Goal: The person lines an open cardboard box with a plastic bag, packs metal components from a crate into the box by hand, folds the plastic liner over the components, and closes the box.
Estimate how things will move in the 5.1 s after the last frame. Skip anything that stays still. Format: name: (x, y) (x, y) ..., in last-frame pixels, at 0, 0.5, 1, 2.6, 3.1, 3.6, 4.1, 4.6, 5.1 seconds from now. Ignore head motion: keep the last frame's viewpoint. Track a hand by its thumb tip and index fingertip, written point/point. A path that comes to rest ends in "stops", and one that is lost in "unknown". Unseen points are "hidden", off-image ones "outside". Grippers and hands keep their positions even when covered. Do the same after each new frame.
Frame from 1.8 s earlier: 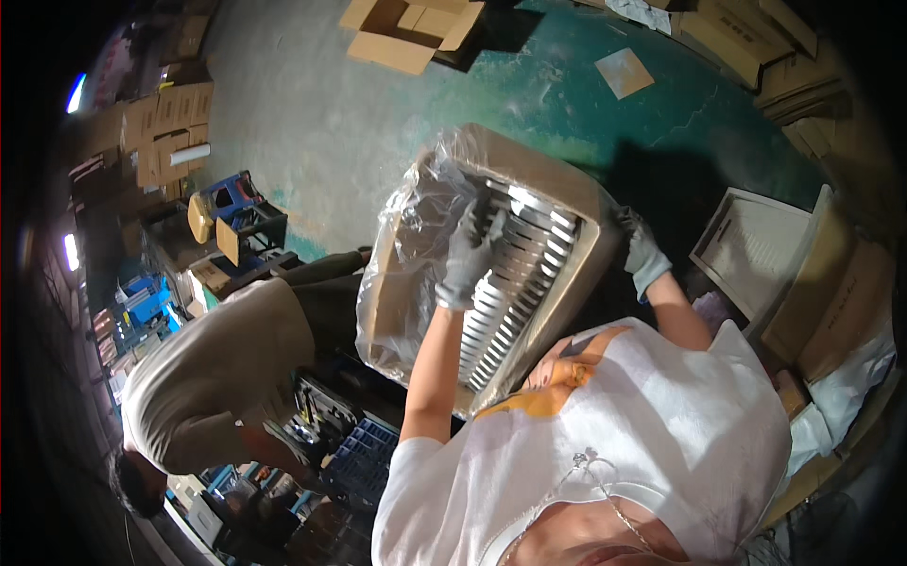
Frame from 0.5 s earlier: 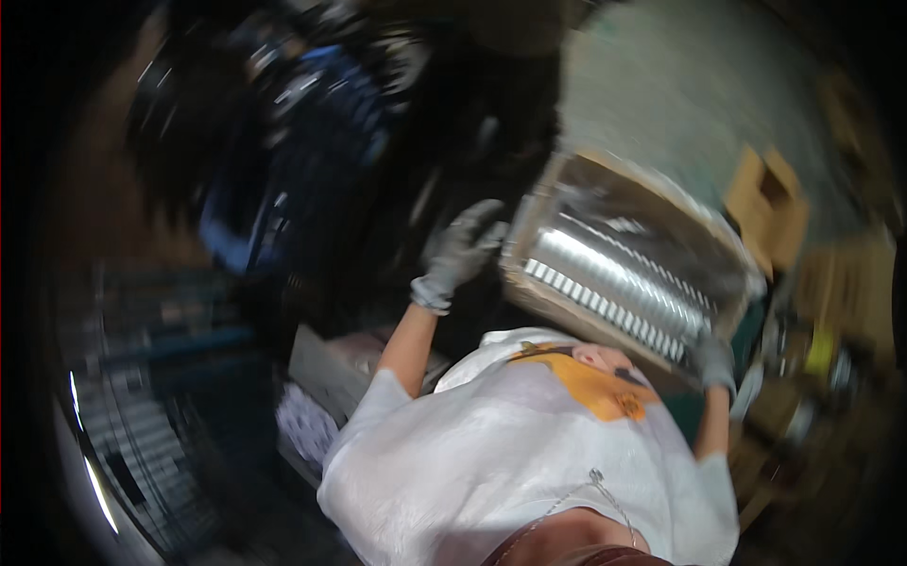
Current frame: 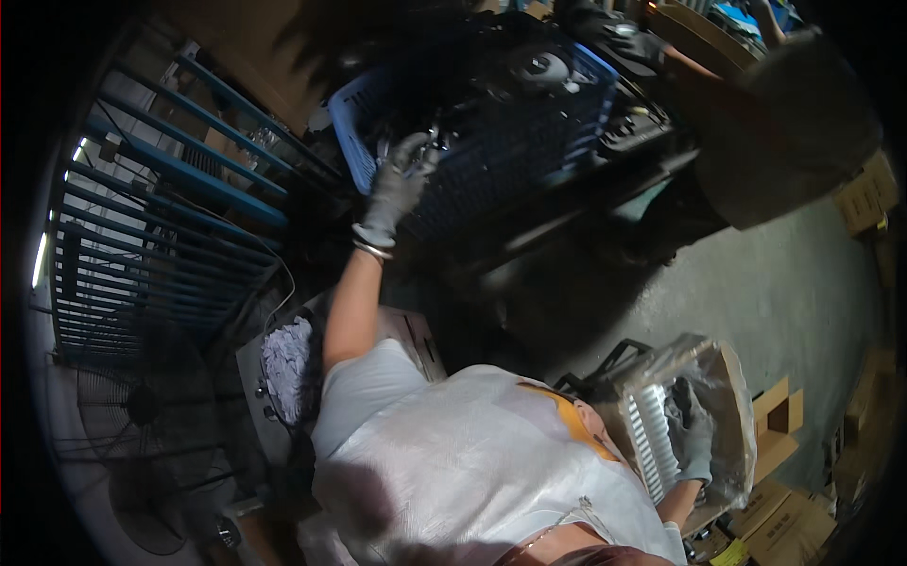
stack of silver metal covers: hidden (428, 155) (425, 121) (483, 91) (486, 85) (486, 110) (613, 292) (690, 473) (704, 417)
left hand: (439, 157)/(432, 140) (410, 178)/(425, 159) (404, 110)/(413, 99) (481, 95)/(486, 83) (468, 116)/(478, 91) (452, 125)/(472, 113) (589, 284)/(611, 270) (694, 409)/(700, 392) (700, 405)/(711, 381)
right hand: (674, 415)/(686, 384) (528, 261)/(536, 227) (534, 237)/(545, 214) (491, 90)/(549, 77) (480, 123)/(540, 59) (476, 143)/(524, 94) (601, 316)/(672, 314) (697, 489)/(692, 469) (717, 422)/(700, 413)

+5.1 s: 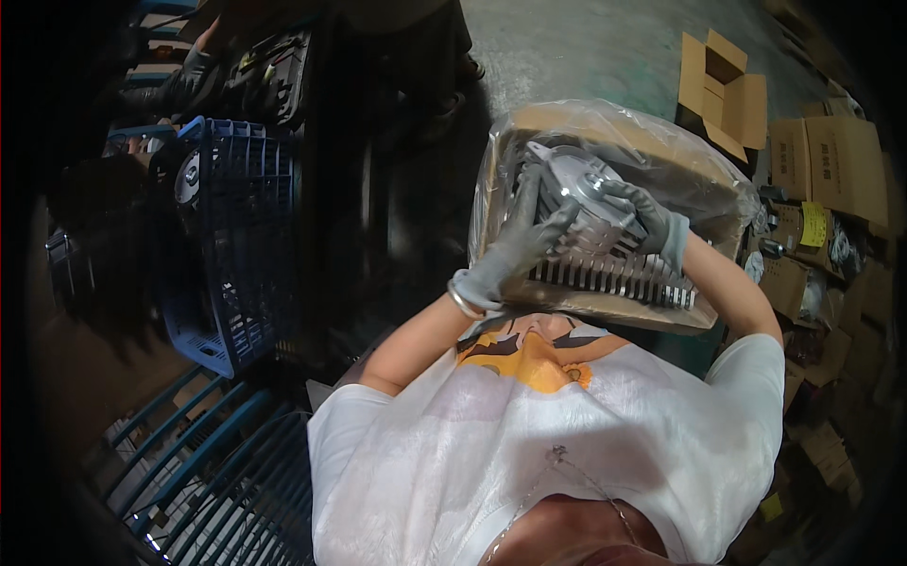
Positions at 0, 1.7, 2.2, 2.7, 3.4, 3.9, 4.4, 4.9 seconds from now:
stack of silver metal covers: hidden hidden (224, 226) (240, 215) (253, 225) (224, 264) (228, 270) (214, 259)
left hand: (554, 208)/(542, 169) (444, 275)/(432, 259) (200, 235)/(189, 232) (205, 221)/(190, 197) (214, 242)/(210, 231) (190, 298)/(196, 279) (199, 303)/(196, 289) (194, 309)/(190, 283)
right hand: (612, 184)/(587, 193) (611, 184)/(609, 163) (228, 252)/(216, 215) (203, 194)/(193, 173) (197, 192)/(192, 171) (207, 293)/(188, 290) (210, 284)/(212, 277) (194, 309)/(155, 259)

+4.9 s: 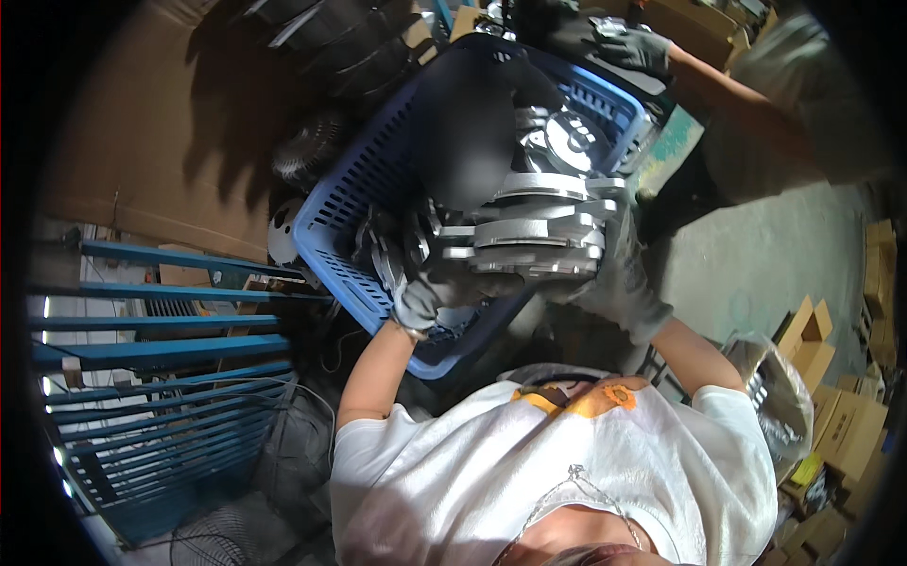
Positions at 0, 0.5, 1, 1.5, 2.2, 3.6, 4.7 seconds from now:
stack of silver metal covers: (529, 229) (541, 234) (742, 418) (756, 424) (758, 409) hidden hidden
stack of silver metal covers: hidden hidden hidden hidden hidden (497, 147) (802, 440)
left hand: (505, 268)/(512, 230) (532, 301)/(542, 264) (752, 424)/(757, 386) (781, 414)/(775, 413) (726, 369)/(705, 342) (458, 158)/(447, 139) (790, 410)/(801, 393)
right hand: (543, 282)/(598, 183) (582, 300)/(636, 216) (769, 437)/(759, 421) (788, 428)/(779, 418) (784, 410)/(772, 408) (693, 299)/(728, 261) (792, 462)/(809, 444)

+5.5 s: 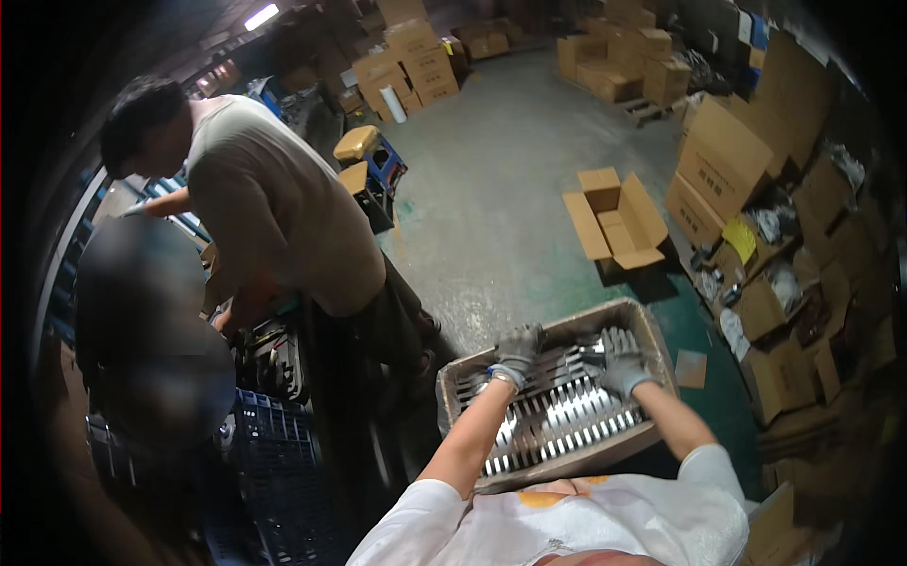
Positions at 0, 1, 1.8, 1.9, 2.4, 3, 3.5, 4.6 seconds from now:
stack of silver metal covers: hidden hidden (242, 444) (244, 453) (201, 477) (220, 504) (230, 511) (436, 439)
left hand: (539, 335)/(535, 332) (264, 539)/(250, 534) (224, 441)/(226, 434) (251, 472)/(240, 449) (207, 498)/(198, 482) (230, 522)/(214, 508) (238, 527)/(225, 519) (295, 510)/(304, 472)
right hand: (589, 368)/(607, 328) (419, 445)/(402, 410) (360, 474)/(338, 443) (354, 475)/(330, 445) (212, 482)/(190, 437) (233, 507)/(204, 458) (254, 531)/(224, 472) (469, 431)/(462, 420)

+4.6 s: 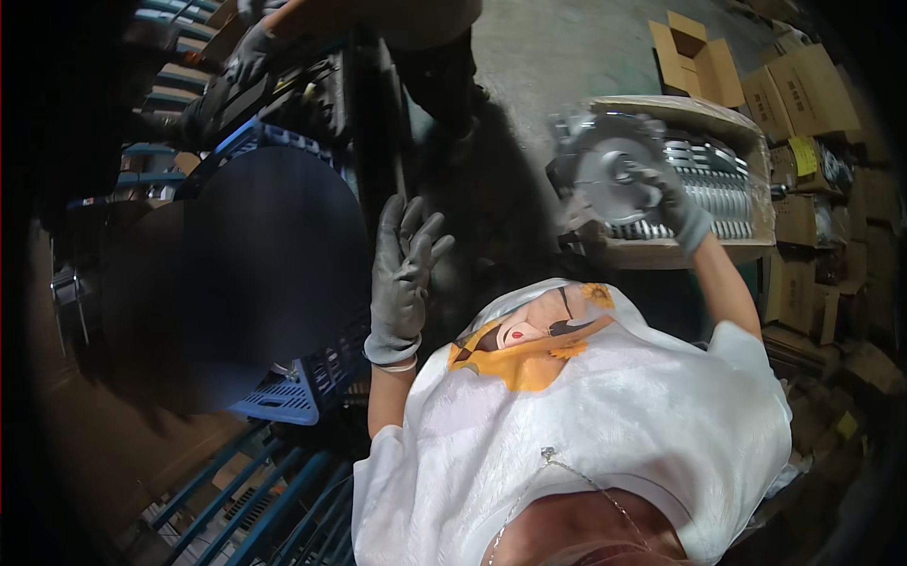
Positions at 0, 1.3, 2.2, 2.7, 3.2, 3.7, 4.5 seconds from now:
stack of silver metal covers: (612, 170) hidden hidden hidden (645, 196) (645, 196) (624, 199)
stack of silver metal covers: hidden hidden (260, 352) (283, 316) (246, 297) (619, 211) (711, 177)
left hand: (414, 252)/(402, 199) (289, 307)/(295, 290) (266, 389)/(256, 376) (264, 338)/(269, 319) (235, 314)/(227, 299) (564, 183)/(575, 161) (633, 148)/(611, 126)
right hand: (636, 174)/(619, 162) (422, 226)/(380, 176) (263, 229)/(245, 186) (249, 184)/(238, 190) (298, 218)/(288, 208) (629, 181)/(629, 140) (722, 163)/(710, 157)

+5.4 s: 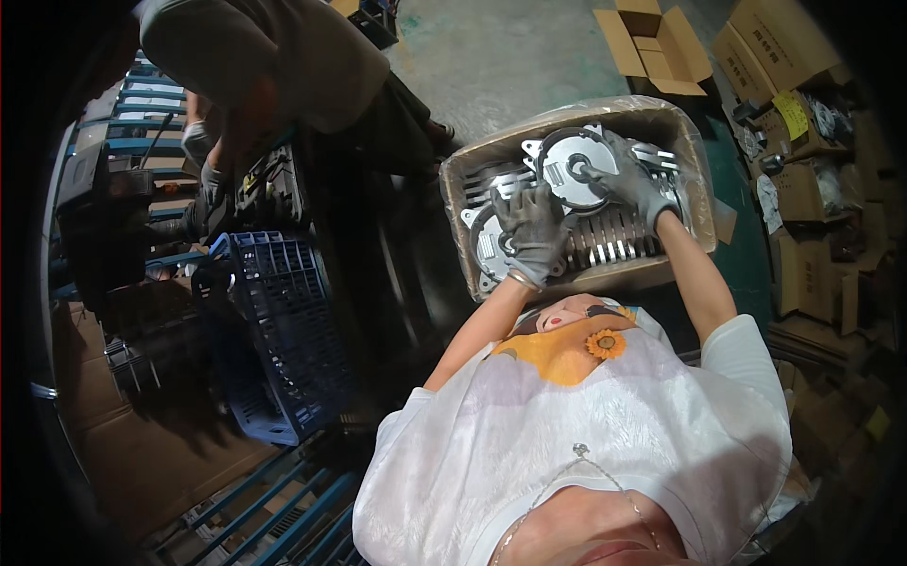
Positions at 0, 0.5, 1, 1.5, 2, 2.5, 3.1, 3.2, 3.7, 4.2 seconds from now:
stack of silver metal covers: (502, 243) (507, 243) (518, 253) (514, 252) stops
stack of silver metal covers: hidden hidden hidden hidden hidden (226, 334) (252, 295) (248, 312) (221, 361) (357, 332)
left hand: (570, 222)/(542, 187) (542, 251)/(470, 200) (556, 236)/(529, 185) (548, 238)/(533, 190) (516, 248)/(470, 191) (261, 368)/(243, 368) (285, 366)/(284, 354) (279, 380)/(278, 374) (225, 399)/(225, 390) (359, 342)/(331, 298)
right hand: (582, 177)/(601, 134) (605, 201)/(605, 145) (617, 202)/(619, 141) (612, 205)/(612, 148) (604, 158)/(603, 139) (455, 152)/(443, 120) (249, 278)/(254, 264) (247, 302)/(251, 281) (236, 320)/(232, 318) (383, 304)/(372, 273)

